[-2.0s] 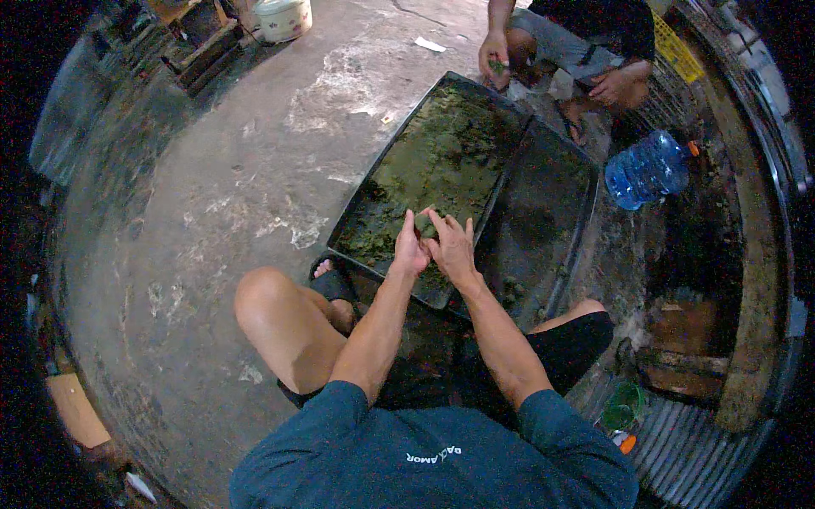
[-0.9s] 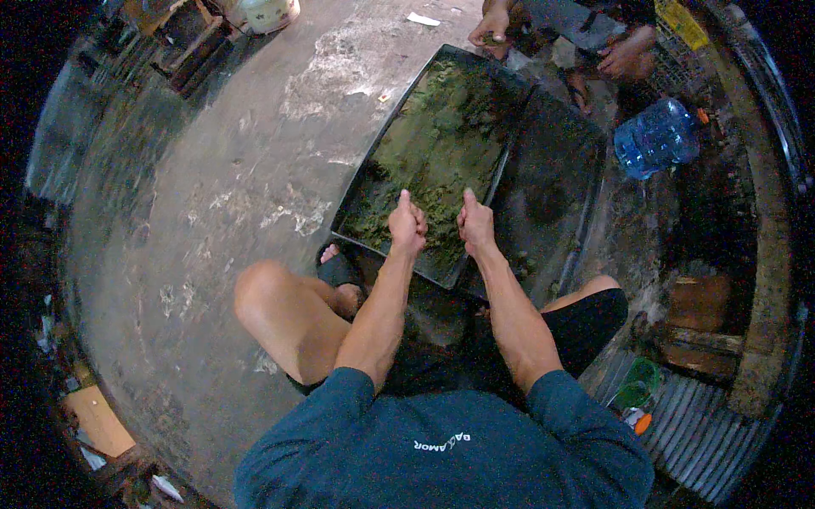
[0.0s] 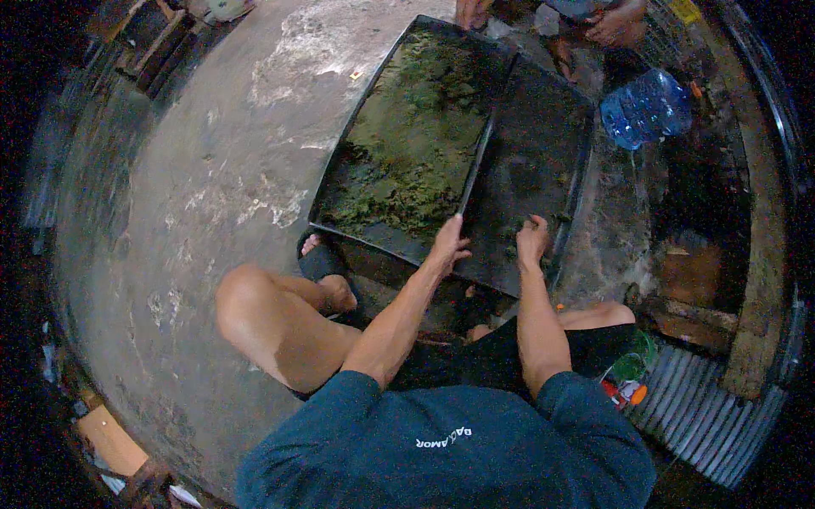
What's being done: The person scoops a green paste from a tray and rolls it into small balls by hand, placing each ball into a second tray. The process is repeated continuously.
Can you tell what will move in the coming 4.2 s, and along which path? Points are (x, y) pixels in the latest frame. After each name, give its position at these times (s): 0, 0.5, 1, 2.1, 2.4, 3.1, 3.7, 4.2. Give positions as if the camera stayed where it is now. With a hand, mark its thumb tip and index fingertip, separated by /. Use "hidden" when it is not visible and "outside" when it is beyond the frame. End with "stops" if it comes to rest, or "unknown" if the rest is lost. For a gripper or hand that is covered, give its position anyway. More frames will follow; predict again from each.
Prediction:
green paste ball: hidden hidden hidden (397, 210) (378, 206) (354, 222) (349, 221) (358, 223)
green paste ball: hidden hidden hidden (413, 209) (445, 203) (398, 251) (398, 215) (412, 224)
left hand: (457, 215)/(460, 220) (332, 212)/(338, 209) (343, 215)/(351, 213) (402, 189)/(393, 207) (373, 180)/(382, 200) (345, 198)/(354, 207) (336, 202)/(350, 203) (347, 202)/(359, 212)
right hand: (525, 219)/(531, 215) (414, 226)/(410, 218) (405, 247)/(394, 238) (413, 211)/(408, 202) (447, 183)/(440, 191) (398, 248)/(399, 247) (392, 203)/(391, 208) (408, 216)/(413, 218)

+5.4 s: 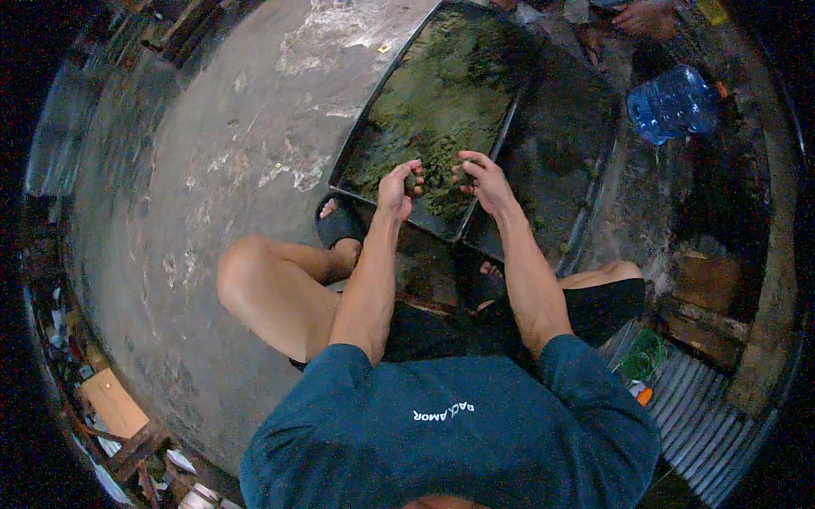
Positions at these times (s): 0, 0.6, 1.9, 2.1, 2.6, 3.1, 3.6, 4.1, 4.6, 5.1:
green paste ball: (411, 182) (417, 180) (412, 179) (413, 186) (406, 185) (398, 182) (421, 204) hidden hidden hidden
green paste ball: (465, 177) (470, 185) (476, 170) (469, 183) (461, 180) (453, 176) (467, 204) hidden hidden hidden
left hand: (403, 159)/(417, 164) (406, 159)/(421, 164) (403, 154)/(416, 167) (408, 157)/(410, 179) (392, 158)/(407, 175) (383, 158)/(398, 167) (414, 183)/(427, 193) (404, 176)/(411, 177) (360, 179)/(369, 177) (353, 203)/(357, 202)
right hand: (471, 155)/(466, 161) (478, 164)/(469, 167) (484, 154)/(473, 159) (476, 154)/(470, 176) (470, 146)/(459, 166) (460, 148)/(447, 164) (467, 182)/(465, 195) (452, 204)/(447, 198) (458, 232)/(453, 227) (432, 221)/(425, 214)

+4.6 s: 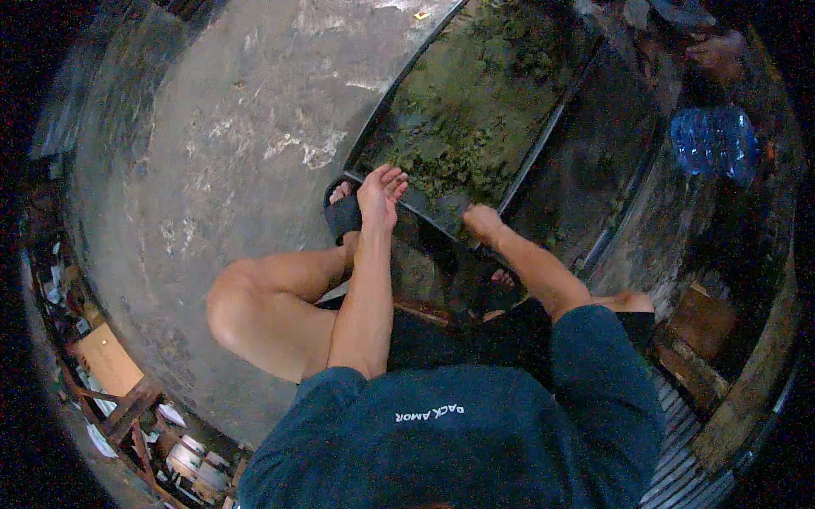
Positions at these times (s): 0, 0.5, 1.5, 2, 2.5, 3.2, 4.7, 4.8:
green paste ball: hidden hidden (449, 153) (461, 183) (458, 175) (437, 163) (444, 169) (443, 168)
green paste ball: hidden (446, 212) (512, 181) (484, 181) (491, 185) (517, 181) (510, 187) (513, 187)
left hand: (379, 168)/(388, 166) (367, 190)/(371, 187) (457, 129)/(453, 153) (467, 170)/(466, 172) (465, 154)/(467, 167) (428, 132)/(446, 150) (434, 143)/(449, 157) (434, 143)/(449, 155)
right hand: (475, 231)/(471, 224) (450, 217)/(444, 208) (516, 159)/(504, 158) (484, 170)/(492, 176) (496, 165)/(489, 174) (535, 156)/(518, 168) (522, 165)/(512, 181) (527, 165)/(516, 180)

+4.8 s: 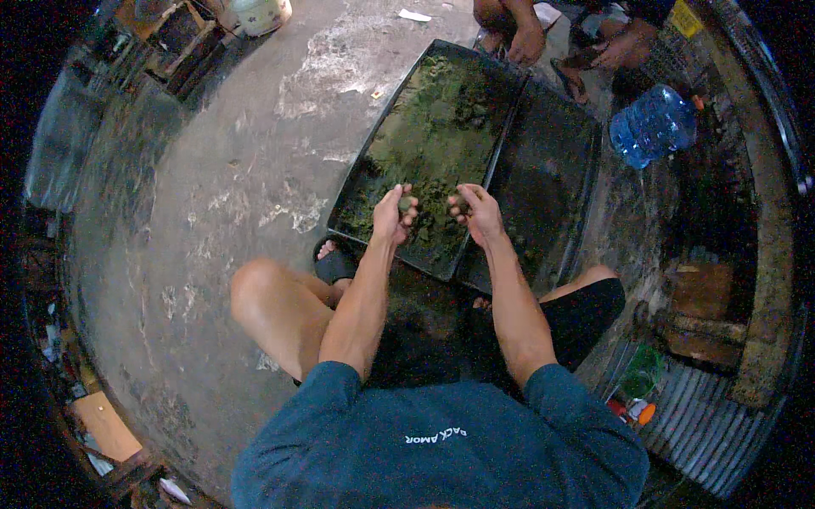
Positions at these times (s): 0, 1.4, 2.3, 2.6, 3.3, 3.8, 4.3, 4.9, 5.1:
green paste ball: hidden hidden hidden hidden (435, 253) (433, 210) (447, 210) stops
left hand: (395, 185)/(408, 193) (388, 178)/(400, 189) (354, 186)/(363, 185) (339, 187)/(349, 185) (367, 201)/(376, 205) (424, 184)/(426, 202) (423, 202)/(418, 214) (429, 202)/(430, 211) (424, 205)/(424, 213)
right hand: (468, 183)/(464, 199) (469, 185)/(459, 194) (450, 228)/(447, 219) (447, 236)/(448, 235) (441, 253)/(442, 248) (435, 216)/(434, 199) (437, 203)/(448, 204) (439, 209)/(451, 211) (434, 211)/(447, 217)

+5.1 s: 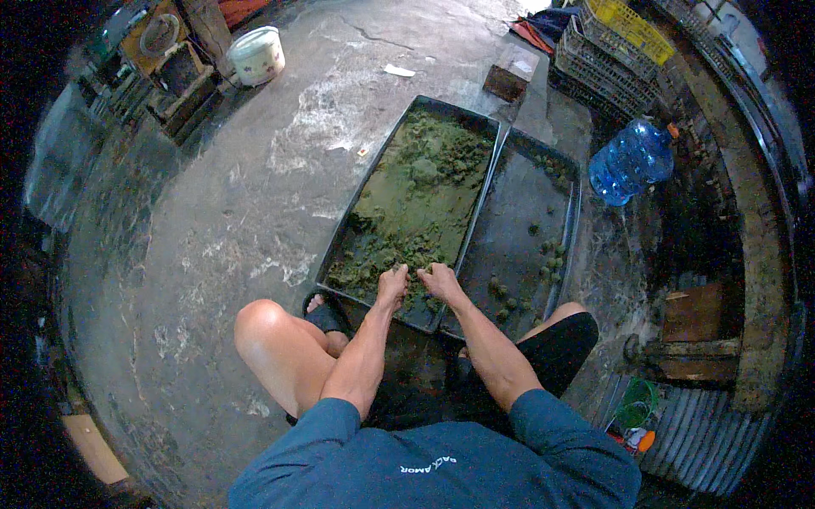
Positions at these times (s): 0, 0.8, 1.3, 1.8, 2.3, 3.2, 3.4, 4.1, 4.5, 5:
green paste ball: (427, 274) (413, 272) (426, 269) (430, 268) (419, 266) (438, 262) (436, 258) (440, 262) (425, 266) (418, 273)
left hand: (407, 265)/(407, 273) (400, 252)/(408, 270) (402, 259)/(407, 272) (405, 258)/(407, 262) (400, 254)/(405, 267) (389, 248)/(397, 261) (389, 248)/(400, 254) (385, 249)/(397, 260) (389, 251)/(401, 258) (398, 256)/(399, 256)
right hand: (417, 271)/(430, 276) (407, 274)/(411, 265) (420, 262)/(430, 270) (424, 266)/(430, 267) (420, 264)/(421, 264) (432, 247)/(435, 255) (438, 240)/(437, 243) (446, 236)/(438, 253) (431, 243)/(429, 253) (418, 269)/(418, 260)

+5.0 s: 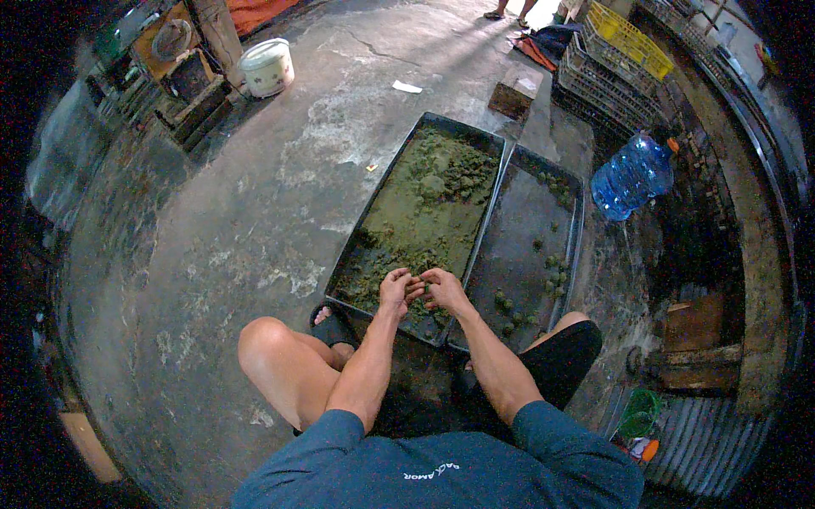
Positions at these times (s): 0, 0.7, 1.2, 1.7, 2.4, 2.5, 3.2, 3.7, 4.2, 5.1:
green paste ball: (410, 288) (396, 281) (383, 286) (476, 291) hidden hidden hidden hidden hidden hidden
green paste ball: (425, 288) (446, 274) (443, 279) (505, 299) hidden hidden hidden hidden hidden hidden
green paste lump: hidden hidden hidden hidden hidden hidden hidden (418, 302) (421, 266) (421, 278)
left hand: (406, 271)/(407, 271) (386, 262)/(400, 272) (374, 266)/(386, 275) (457, 269)/(471, 286) (350, 226)/(347, 224) (329, 235)/(329, 235) (348, 265)/(354, 267) (384, 280)/(388, 293) (419, 251)/(417, 270) (419, 270)/(420, 276)
right hand: (426, 283)/(425, 275) (449, 253)/(441, 266) (443, 258)/(437, 273) (535, 292)/(524, 298) (404, 314)/(402, 309) (390, 345)/(389, 343) (400, 288)/(392, 272) (418, 308)/(419, 299) (426, 269)/(426, 264) (428, 275)/(437, 280)

